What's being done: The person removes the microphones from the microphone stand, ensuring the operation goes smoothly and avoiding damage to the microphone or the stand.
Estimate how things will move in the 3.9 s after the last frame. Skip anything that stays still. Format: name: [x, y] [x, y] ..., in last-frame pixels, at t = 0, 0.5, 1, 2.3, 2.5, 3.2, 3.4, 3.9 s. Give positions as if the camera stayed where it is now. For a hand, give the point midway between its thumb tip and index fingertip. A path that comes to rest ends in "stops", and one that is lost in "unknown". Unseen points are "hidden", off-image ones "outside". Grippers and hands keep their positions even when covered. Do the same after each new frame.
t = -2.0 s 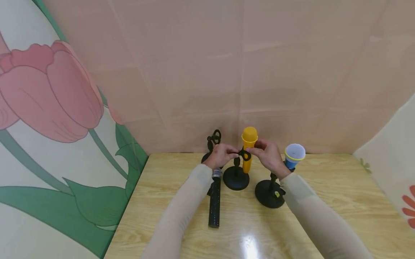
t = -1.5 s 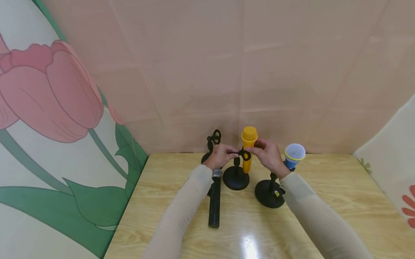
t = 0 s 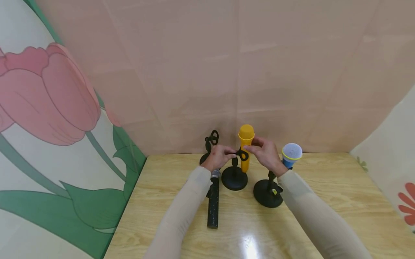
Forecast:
yellow microphone: [246, 147] [246, 146] [245, 144] [247, 141] [247, 140] [246, 136] [247, 134] hidden
right hand: [253, 143] [253, 141] [253, 140] [255, 134] [254, 133] [254, 129] [254, 127] unknown

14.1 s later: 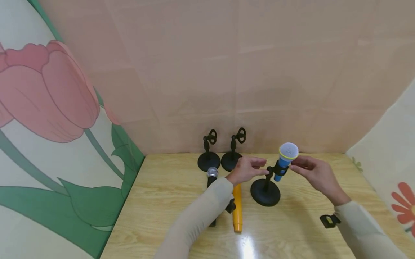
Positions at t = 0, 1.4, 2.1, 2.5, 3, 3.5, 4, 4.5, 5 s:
blue microphone with white head: [283, 162] [283, 162] [283, 160] [284, 157] [286, 153] [288, 148] [290, 144] [290, 142] [292, 139]
right hand: [299, 165] [292, 159] [292, 158] [294, 155] [295, 152] [297, 147] [300, 144] [299, 141] [300, 139]

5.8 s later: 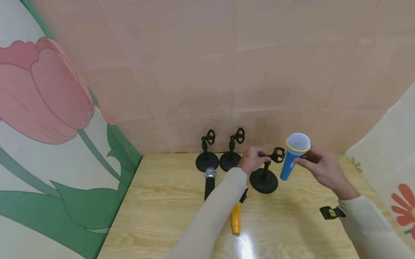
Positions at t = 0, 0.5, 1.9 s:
blue microphone with white head: [292, 157] [283, 174] [272, 205]
black microphone stand with U-shaped clip: [266, 171] [264, 168] [258, 159]
left hand: [278, 158] [276, 155] [270, 147]
right hand: [301, 156] [293, 173] [279, 198]

